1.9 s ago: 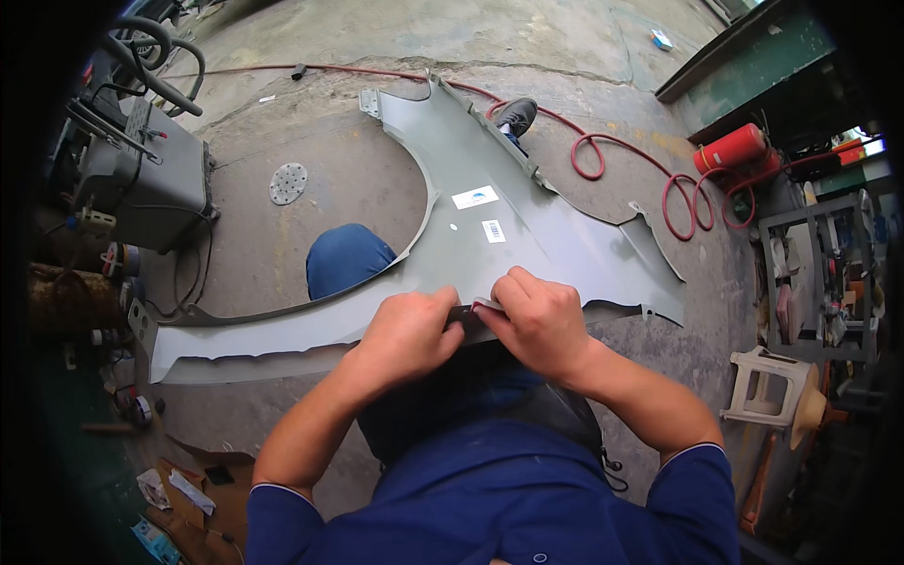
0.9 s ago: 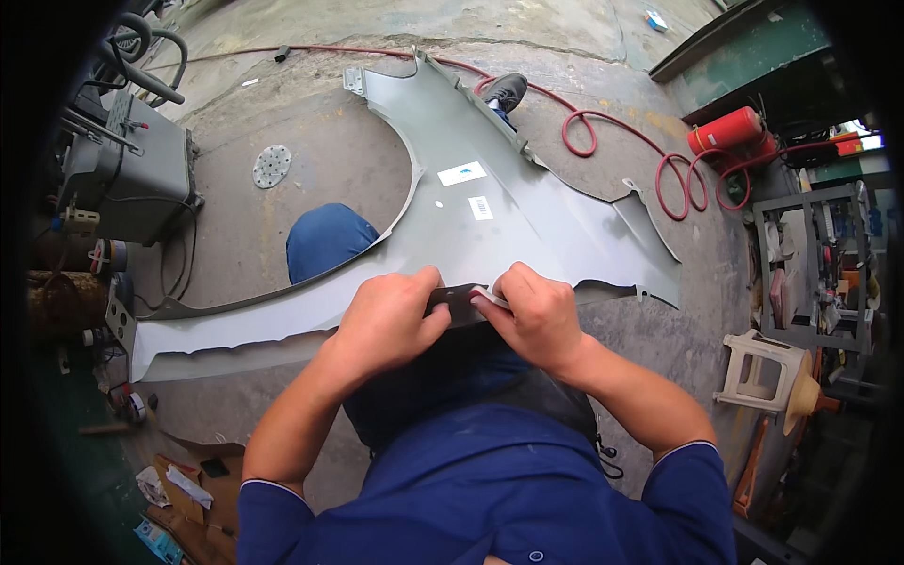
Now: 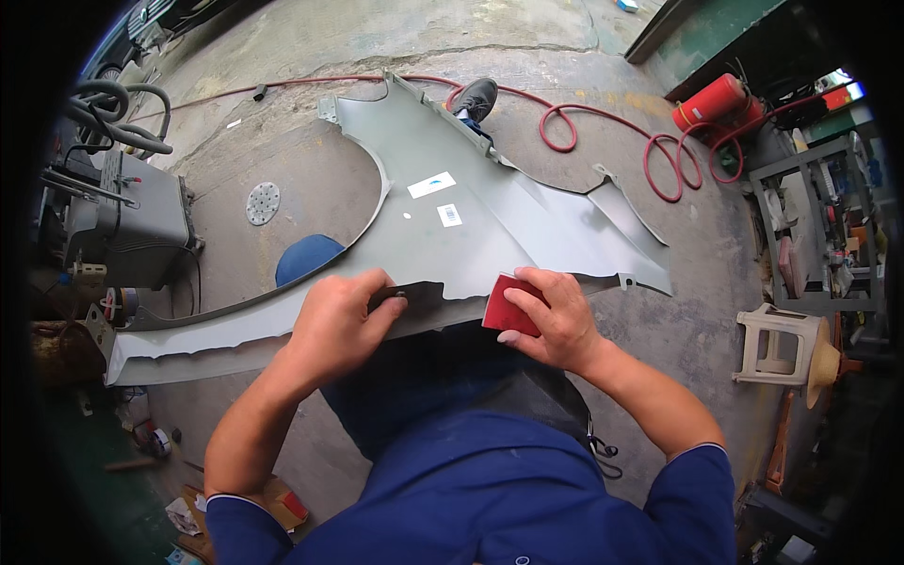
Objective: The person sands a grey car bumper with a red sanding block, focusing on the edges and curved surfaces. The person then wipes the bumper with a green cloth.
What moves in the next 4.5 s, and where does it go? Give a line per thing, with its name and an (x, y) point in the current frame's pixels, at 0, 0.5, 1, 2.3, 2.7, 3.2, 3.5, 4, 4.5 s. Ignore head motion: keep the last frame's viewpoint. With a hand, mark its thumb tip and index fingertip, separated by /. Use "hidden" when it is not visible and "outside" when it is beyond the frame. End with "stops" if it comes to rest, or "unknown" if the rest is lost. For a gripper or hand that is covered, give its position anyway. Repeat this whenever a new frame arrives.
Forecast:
grey car fender panel: (446, 218) (449, 210) (392, 252) (412, 258) (410, 254) (414, 256) (414, 255) (421, 255) (422, 259)
red and grey sanding pad: (511, 307) (513, 303) (459, 332) (464, 356) (466, 354) (533, 325) (466, 354) (545, 319) (577, 314)
left hand: (400, 304)/(385, 300) (383, 284)/(362, 275) (339, 338)/(308, 333) (289, 419)/(352, 293) (282, 416)/(346, 293) (275, 428)/(337, 298) (258, 427)/(321, 298) (259, 425)/(323, 292) (252, 423)/(318, 289)
right hand: (510, 325)/(511, 294) (494, 318)/(515, 295) (457, 336)/(464, 315) (478, 367)/(455, 344) (477, 370)/(457, 342) (528, 340)/(517, 321) (478, 371)/(460, 347) (540, 336)/(531, 317) (565, 330)/(561, 306)

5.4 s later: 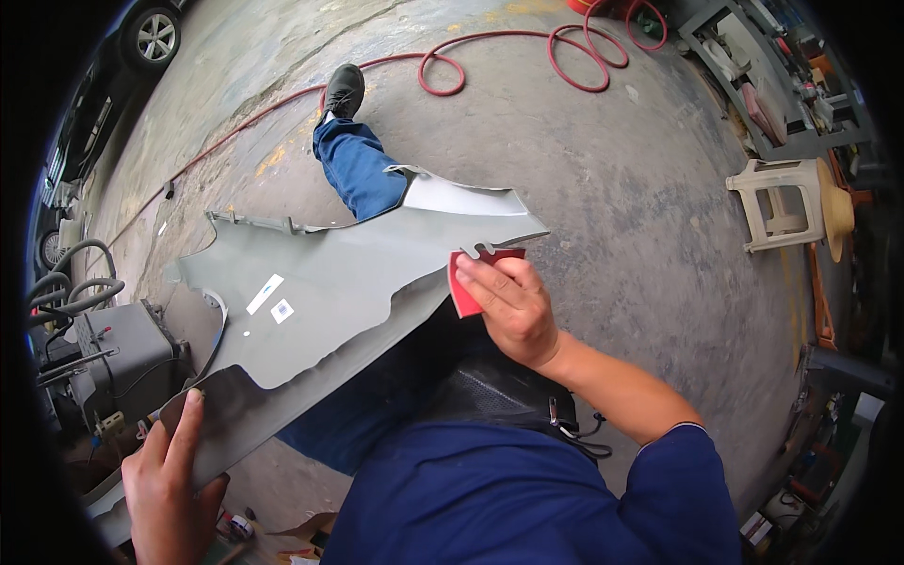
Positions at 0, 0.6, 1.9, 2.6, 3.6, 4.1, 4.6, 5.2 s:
grey car fender panel: (290, 312) (297, 311) (291, 311) (280, 315) (280, 316) (276, 316) (276, 318) (268, 314)
red and grey sanding pad: (483, 280) (545, 253) (482, 287) (506, 284) (462, 298) (488, 279) (487, 279) (546, 205)
left hand: (206, 496)/(188, 391) (207, 480)/(196, 386) (217, 484)/(202, 392) (222, 497)/(203, 399) (232, 499)/(215, 405) (231, 496)/(214, 403) (229, 498)/(213, 404) (237, 493)/(215, 402)
right hand: (484, 290)/(464, 271) (531, 268)/(519, 246) (496, 262)/(484, 249) (483, 236)/(479, 243) (482, 268)/(469, 252) (499, 251)/(488, 241) (500, 252)/(489, 241) (557, 210)/(556, 184)

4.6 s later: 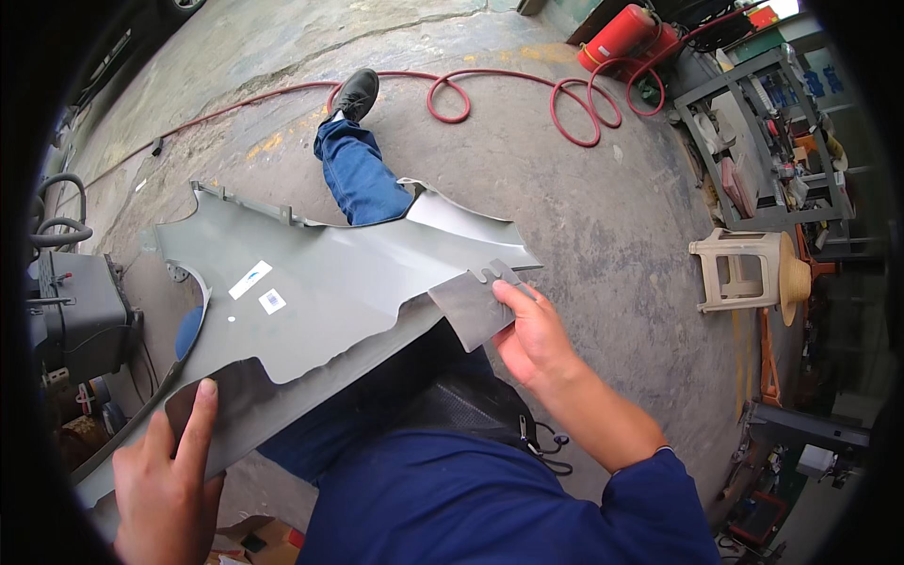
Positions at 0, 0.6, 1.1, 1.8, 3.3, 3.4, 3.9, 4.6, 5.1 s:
grey car fender panel: (278, 305) (274, 299) (255, 295) (199, 198) (230, 94) (257, 131) (298, 237) (244, 296) (250, 298)
red and grey sanding pad: (477, 304) (550, 247) (487, 267) (397, 261) (637, 107) (654, 140) (517, 167) (507, 202) (500, 238)
left hand: (197, 491)/(199, 385) (208, 487)/(204, 384) (146, 423)/(172, 317) (89, 254)/(167, 128) unknown
right hand: (495, 281)/(484, 269) (560, 253)/(560, 231) (480, 293)/(463, 255) (393, 303)/(372, 248) (582, 92)/(543, 93) (612, 127)/(574, 123) (473, 166)/(455, 200) (504, 162)/(485, 155) (498, 265)/(481, 236)

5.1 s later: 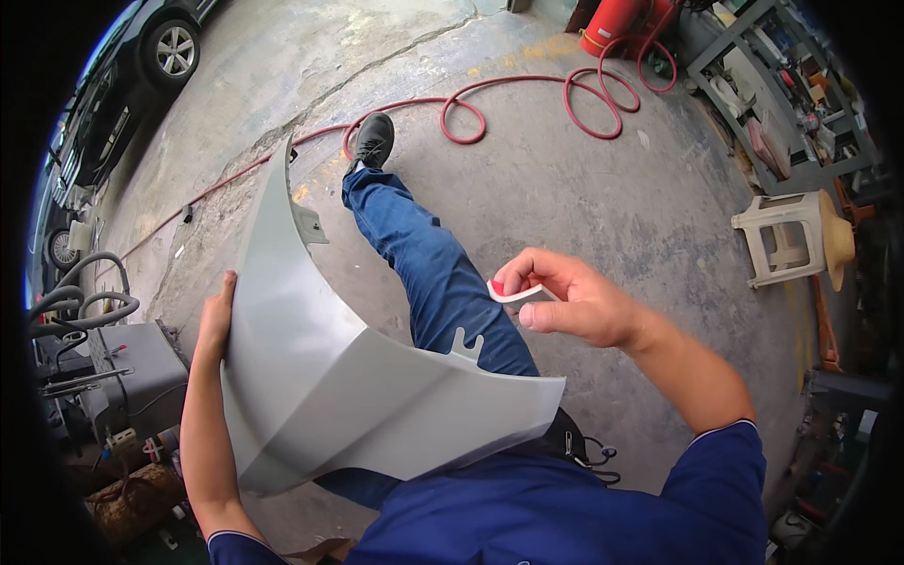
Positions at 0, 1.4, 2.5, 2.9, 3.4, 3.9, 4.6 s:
grey car fender panel: (304, 353) (331, 360) (300, 335) (294, 328) (287, 312) (288, 307) (293, 313)
red and grey sanding pad: (520, 294) (454, 321) (424, 334) (418, 335) (425, 348) (410, 345) (433, 322)
left hand: (230, 269)/(240, 306) (278, 284)/(262, 277) (436, 471)/(395, 371) (431, 463)/(387, 363) (421, 440)/(377, 344) (420, 435)/(380, 343) (427, 421)/(387, 341)
right hand: (520, 323)/(502, 293) (445, 358)/(447, 327) (434, 356)/(441, 345) (435, 359)/(448, 348) (447, 372)/(456, 356) (437, 358)/(460, 349) (452, 343)/(459, 332)

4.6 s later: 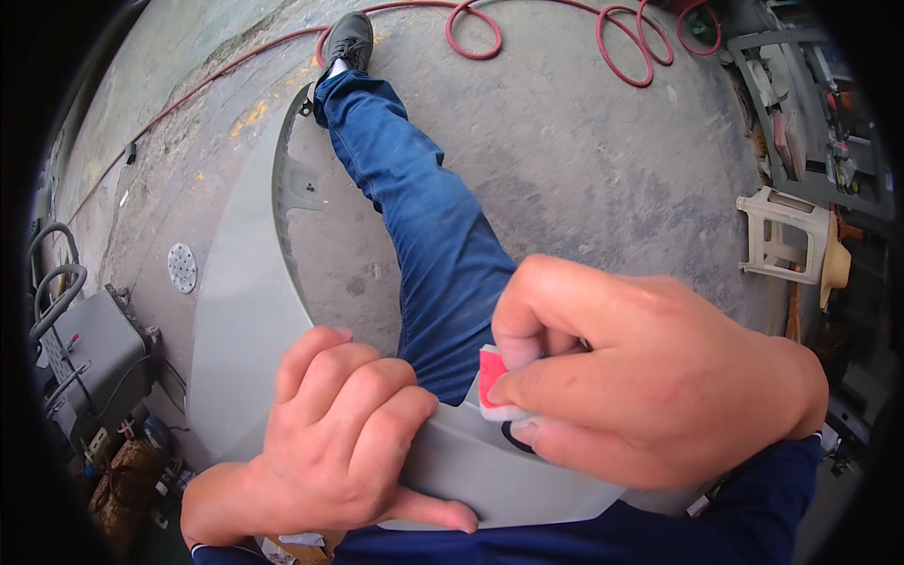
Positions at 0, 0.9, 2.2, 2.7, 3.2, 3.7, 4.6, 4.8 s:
grey car fender panel: (254, 360) (246, 358) (250, 355) (249, 354) (247, 344) (283, 315) (290, 310) (283, 306)
red and grey sanding pad: (496, 384) (492, 390) (489, 330) (506, 394) (494, 404) (432, 418) (495, 393) (494, 387)
left hand: (483, 506)/(413, 399) (482, 503)/(420, 391) (485, 499)/(419, 388) (482, 504)/(412, 395) (470, 508)/(400, 398) (458, 513)/(379, 361) (417, 533)/(310, 340) (420, 528)/(310, 343)
right hand: (531, 424)/(542, 409) (522, 412)/(530, 397) (527, 382)/(554, 365) (546, 417)/(565, 394) (561, 453)/(582, 432) (543, 457)/(556, 435) (551, 449)/(542, 414) (516, 483)/(500, 436)

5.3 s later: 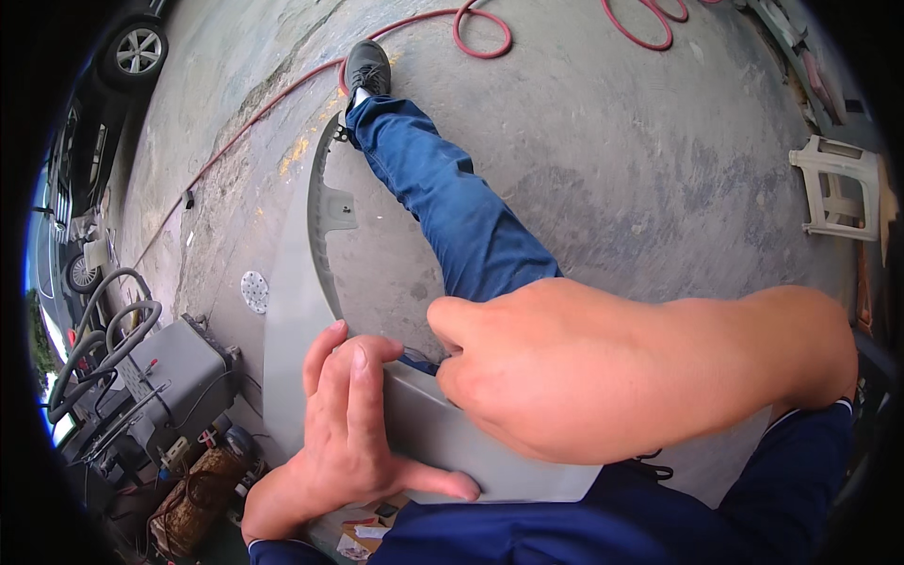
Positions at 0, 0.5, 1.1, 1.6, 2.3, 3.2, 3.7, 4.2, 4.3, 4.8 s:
grey car fender panel: (294, 360) (285, 365) (285, 359) (278, 356) (293, 370) (283, 373) (268, 366) (272, 360) (275, 371) (296, 371)
red and grey sanding pad: (469, 362) (475, 353) hidden hidden (480, 422) (486, 457) (498, 415) (294, 300) (280, 329) (293, 310)
left hand: (477, 490)/(367, 333) (483, 494)/(377, 337) (483, 494)/(390, 339) (481, 492)/(368, 333) (448, 498)/(376, 397) (424, 506)/(340, 438) (434, 520)/(375, 454) (446, 527)/(358, 458) (449, 526)/(359, 453) (461, 510)/(352, 449)
right hand: (501, 401)/(509, 388) (525, 381)/(522, 356) (527, 388)/(527, 371) (497, 396)/(484, 377) (495, 455)/(476, 417) (516, 483)/(469, 451) (513, 433)/(480, 373) (318, 322)/(293, 303) (303, 342)/(281, 330) (317, 345)/(277, 341)

